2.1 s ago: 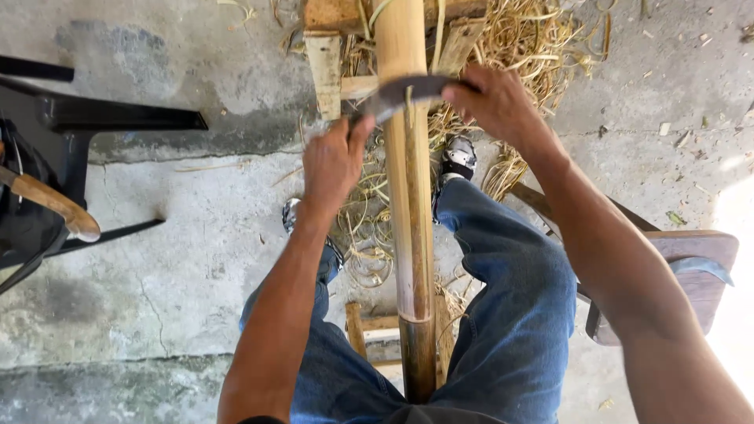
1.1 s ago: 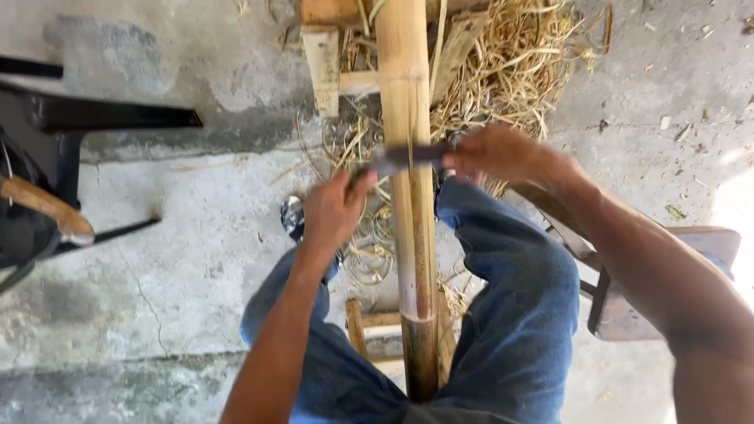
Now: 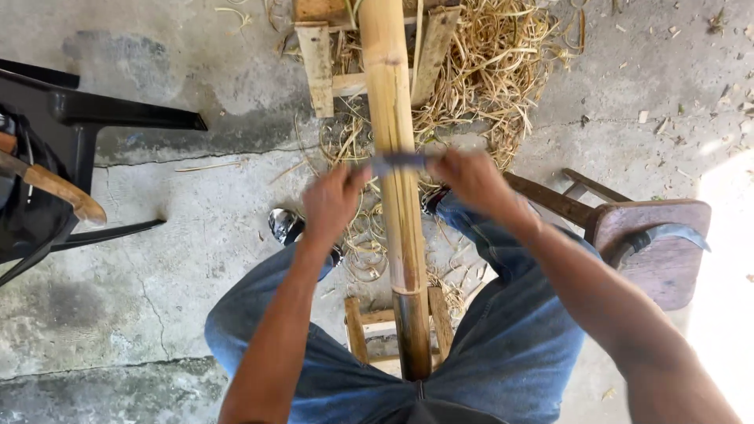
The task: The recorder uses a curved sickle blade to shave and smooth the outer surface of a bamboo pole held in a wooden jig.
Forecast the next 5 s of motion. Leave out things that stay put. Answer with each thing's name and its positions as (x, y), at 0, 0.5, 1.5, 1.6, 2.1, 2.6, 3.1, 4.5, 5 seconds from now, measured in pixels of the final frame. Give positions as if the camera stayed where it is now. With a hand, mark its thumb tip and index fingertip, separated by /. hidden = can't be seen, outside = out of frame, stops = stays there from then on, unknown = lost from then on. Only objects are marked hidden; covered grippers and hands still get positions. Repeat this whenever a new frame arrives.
curved sickle with wooden handle: (389, 163) (378, 76) (379, 48) (380, 39) (396, 184) (385, 136) (375, 95) (376, 144) (389, 249)
left hand: (368, 177)/(351, 194) (361, 91)/(342, 106) (366, 74)/(346, 90) (367, 63)/(344, 82) (384, 202)/(365, 211) (369, 149)/(352, 162) (366, 112)/(352, 125) (365, 156)/(352, 168) (374, 257)/(360, 260)
right hand: (433, 170)/(439, 170) (420, 79)/(433, 85) (424, 57)/(430, 53) (420, 47)/(430, 36) (434, 182)/(449, 187) (426, 136)/(435, 142) (416, 92)/(431, 91) (418, 142)/(434, 149) (428, 256)/(441, 262)

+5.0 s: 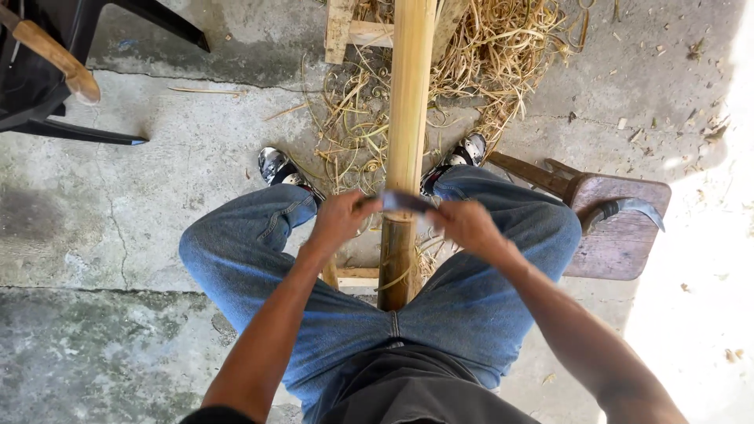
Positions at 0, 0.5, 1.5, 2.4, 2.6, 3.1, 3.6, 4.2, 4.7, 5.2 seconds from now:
curved sickle with wooden handle: (396, 200) (406, 86) outside (404, 81) (403, 139) (397, 118) (407, 8) (404, 157) (403, 53) (411, 35)
left hand: (382, 202)/(366, 208) (394, 99)/(372, 111) outside (392, 96)/(366, 107) (392, 151)/(367, 161) (390, 120)/(366, 132) (396, 19)/(371, 32) (388, 171)/(363, 184) (395, 58)/(368, 69) (400, 47)/(374, 56)
right hand: (431, 211)/(442, 221) (446, 94)/(455, 106) outside (436, 93)/(438, 97) (434, 148)/(442, 155) (427, 132)/(435, 141) (433, 26)/(437, 29) (429, 166)/(434, 169) (429, 70)/(436, 77) (434, 57)/(436, 59)

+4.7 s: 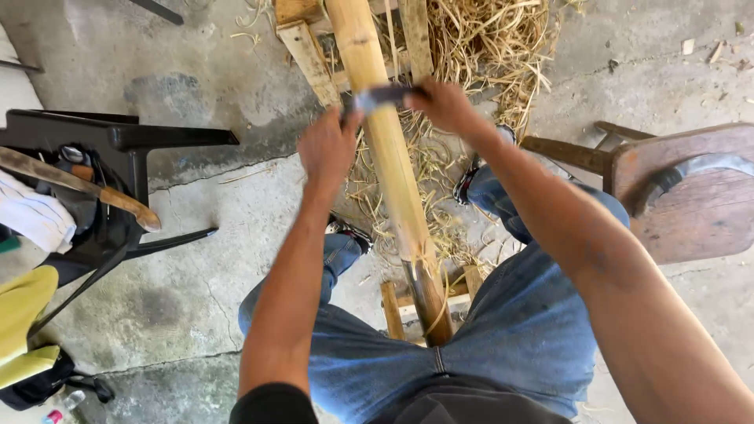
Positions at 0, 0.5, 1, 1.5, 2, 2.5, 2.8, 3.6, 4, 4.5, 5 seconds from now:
curved sickle with wooden handle: (372, 99) (373, 81) (413, 215) (381, 84) (402, 155) (405, 204) (423, 263) (399, 205) (404, 221) (395, 220) (392, 216)
left hand: (360, 112)/(342, 129) (363, 99)/(344, 115) (402, 233)/(382, 246) (368, 108)/(352, 122) (391, 174)/(371, 183) (400, 229)/(381, 237) (416, 287)/(399, 287) (392, 237)/(373, 247) (395, 255)/(376, 258) (383, 243)/(363, 246) (382, 240)/(366, 247)
right hand: (406, 102)/(419, 102) (405, 89)/(411, 87) (442, 211)/(448, 205) (410, 88)/(416, 80) (425, 155)/(436, 150) (438, 206)/(446, 197) (457, 244)/(466, 237) (432, 210)/(445, 198) (438, 225)/(448, 213) (428, 218)/(444, 210) (437, 215)/(449, 212)

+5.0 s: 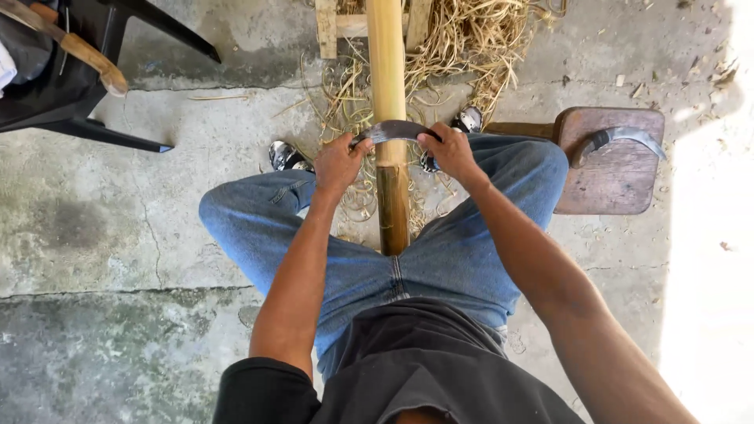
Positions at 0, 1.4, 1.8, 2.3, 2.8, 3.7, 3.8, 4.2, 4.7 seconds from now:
curved sickle with wooden handle: (383, 131) (386, 166) (380, 154) (385, 180) (275, 136) (260, 98) (243, 47) outside (358, 11)
bamboo pole: (388, 77) (388, 77) (388, 77) (388, 77) (388, 65) (379, 26) stops
left hand: (372, 144)/(353, 156) (371, 174)/(360, 179) (371, 168)/(361, 174) (371, 186)/(361, 192) (290, 159)/(301, 169) (276, 103)/(280, 113) (262, 64)/(269, 74) (338, 42)/(343, 61) (355, 42)/(361, 63)
right hand: (421, 138)/(428, 144) (426, 165)/(437, 175) (422, 164)/(435, 171) (422, 184)/(434, 192) (387, 147)/(415, 126) outside outside outside (323, 17)/(344, 27)

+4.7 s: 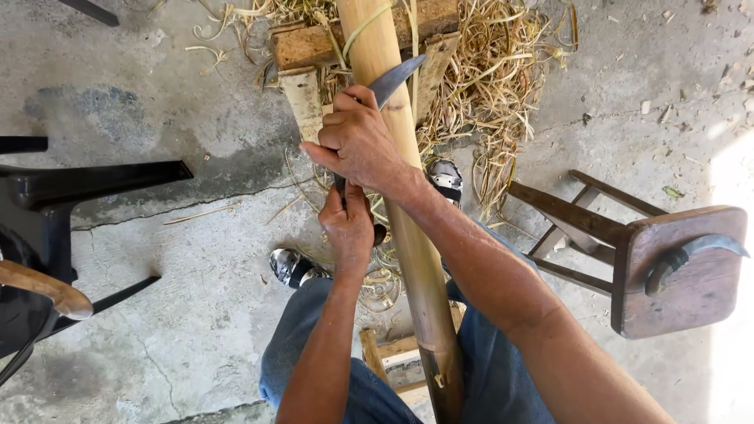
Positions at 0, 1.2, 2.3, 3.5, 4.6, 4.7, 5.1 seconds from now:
curved sickle with wooden handle: (349, 127) (344, 142) (338, 160) (344, 143) (198, 193) (196, 186) (234, 179)
bamboo pole: (405, 206) (405, 206) (405, 206) (405, 206) hidden hidden (411, 228)
left hand: (353, 176)/(362, 190) (351, 191)/(352, 208) (342, 210)/(342, 232) (348, 196)/(351, 214) (208, 191)/(235, 207) (218, 188)/(236, 204) (244, 207)/(267, 213)
right hand: (302, 152)/(333, 155) (302, 149)/(334, 162) (293, 163)/(327, 182) (301, 155)/(336, 169) unknown

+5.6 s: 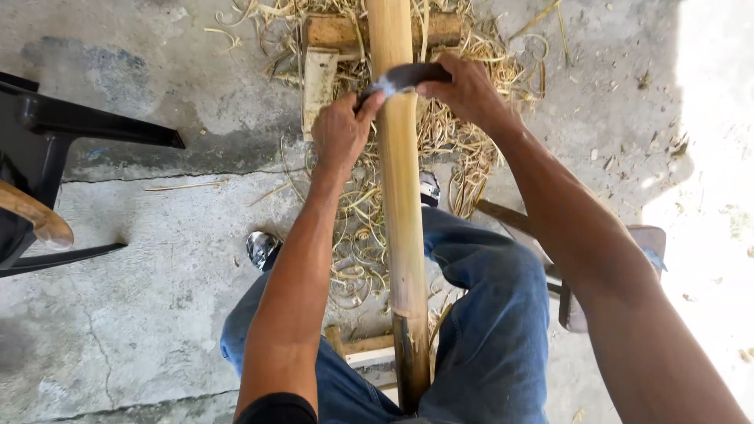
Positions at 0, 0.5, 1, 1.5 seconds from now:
curved sickle with wooden handle: (392, 81) (398, 189) (386, 68) (387, 86)
left hand: (380, 103)/(360, 126) (382, 179)/(355, 195) (376, 79)/(351, 101) (379, 108)/(358, 127)
right hand: (423, 94)/(431, 83) (431, 198)/(442, 204) (418, 69)/(426, 73) (422, 95)/(427, 104)

